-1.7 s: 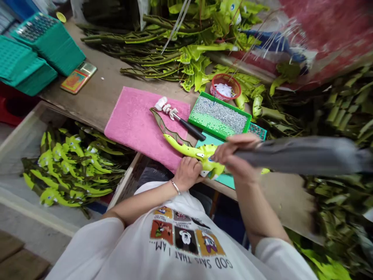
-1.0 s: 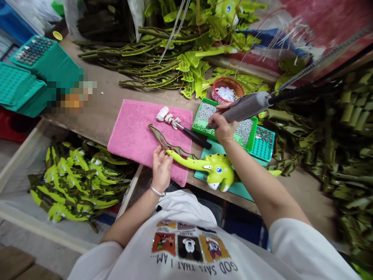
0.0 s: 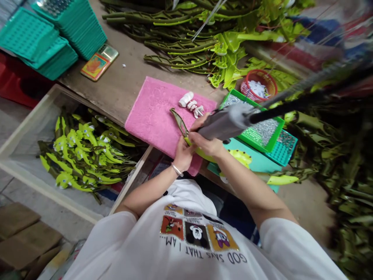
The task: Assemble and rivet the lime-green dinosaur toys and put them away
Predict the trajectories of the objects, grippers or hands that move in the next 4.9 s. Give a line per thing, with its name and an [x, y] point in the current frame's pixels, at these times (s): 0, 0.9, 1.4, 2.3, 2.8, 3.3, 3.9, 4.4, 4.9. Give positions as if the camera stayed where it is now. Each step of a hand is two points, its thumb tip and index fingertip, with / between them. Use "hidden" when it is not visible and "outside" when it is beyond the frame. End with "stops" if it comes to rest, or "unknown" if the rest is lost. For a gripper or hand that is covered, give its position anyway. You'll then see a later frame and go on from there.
lime-green dinosaur toy bow: [233, 159] [229, 156] [219, 156] stops
grey hanging electric screwdriver: [223, 124] [342, 135] [317, 126] outside [371, 205] [361, 203] [351, 202] [352, 201] [347, 205]
left hand: [202, 142]/[192, 139] [231, 174]/[234, 137] [229, 171]/[236, 144] stops
right hand: [186, 133]/[194, 132] [305, 123]/[294, 128] [284, 118]/[280, 117] [307, 132]/[307, 127] [289, 177]/[285, 173] unknown

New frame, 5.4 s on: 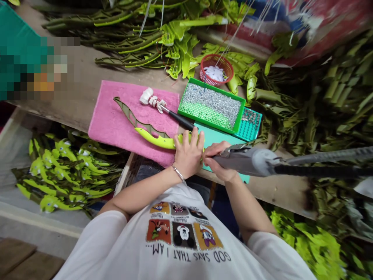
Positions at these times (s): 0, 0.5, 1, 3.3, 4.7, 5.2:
lime-green dinosaur toy bow: [188, 147] [166, 140] stops
grey hanging electric screwdriver: [245, 160] [288, 102] [255, 98] hidden [287, 162] [240, 153]
left hand: [202, 153]/[202, 132] [174, 153]/[178, 126] [199, 164]/[193, 134] [199, 156]/[193, 138] [201, 158]/[192, 138] [197, 153]/[192, 139]
right hand: [203, 161]/[207, 156] [243, 99]/[247, 99] [224, 96]/[227, 99] unknown

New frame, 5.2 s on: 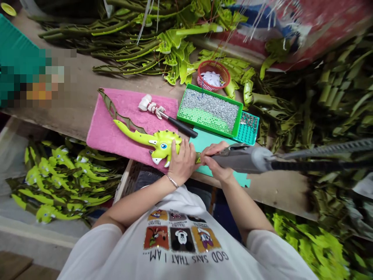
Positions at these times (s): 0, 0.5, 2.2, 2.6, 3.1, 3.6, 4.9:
lime-green dinosaur toy bow: [167, 147] [166, 147] [166, 147] [167, 150] [154, 159] [117, 165] [120, 165]
grey hanging electric screwdriver: [241, 159] [256, 105] hidden [254, 109] [239, 97] [232, 100] [205, 88]
cloth-wrapped hammer with black handle: [166, 117] [166, 117] [166, 117] [166, 117] [166, 117] [166, 117] [136, 145]
left hand: [198, 158]/[192, 144] [200, 161]/[192, 144] [200, 163]/[211, 152] [167, 154]/[183, 134] [127, 151]/[139, 139] [114, 179]/[101, 166] [114, 183]/[111, 162]
right hand: [203, 159]/[208, 155] [222, 104]/[224, 101] unknown

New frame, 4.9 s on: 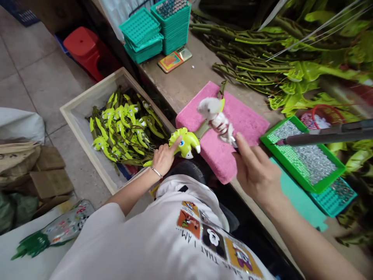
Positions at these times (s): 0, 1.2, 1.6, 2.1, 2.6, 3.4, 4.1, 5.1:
lime-green dinosaur toy bow: [184, 143] [180, 143] [183, 142] [187, 145] [190, 152] [189, 151] [202, 126] [250, 124]
cloth-wrapped hammer with black handle: [230, 138] [266, 131] [259, 145] [260, 143] [271, 150] [271, 152] [296, 156] [296, 156]
left hand: [170, 153]/[179, 136] [166, 154]/[173, 142] [167, 150]/[175, 144] [179, 153]/[181, 136] [181, 162]/[184, 147] [178, 159]/[185, 147] [206, 147]/[197, 132] [258, 145]/[236, 140]
right hand: [231, 154]/[227, 133] [262, 144]/[267, 130] [260, 157]/[256, 152] [270, 156]/[263, 149] [264, 159]/[264, 141] [262, 157]/[264, 139] [329, 142]/[321, 138] [337, 110]/[328, 116]

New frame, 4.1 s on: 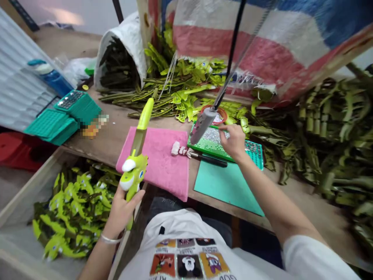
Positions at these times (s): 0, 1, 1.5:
lime-green dinosaur toy bow: [133, 171] [162, 152] [164, 159]
left hand: [142, 188]/[136, 177] [170, 166]/[166, 166] [177, 174]/[170, 171]
right hand: [219, 131]/[215, 131] [212, 111]/[212, 115] [224, 121]/[224, 119]

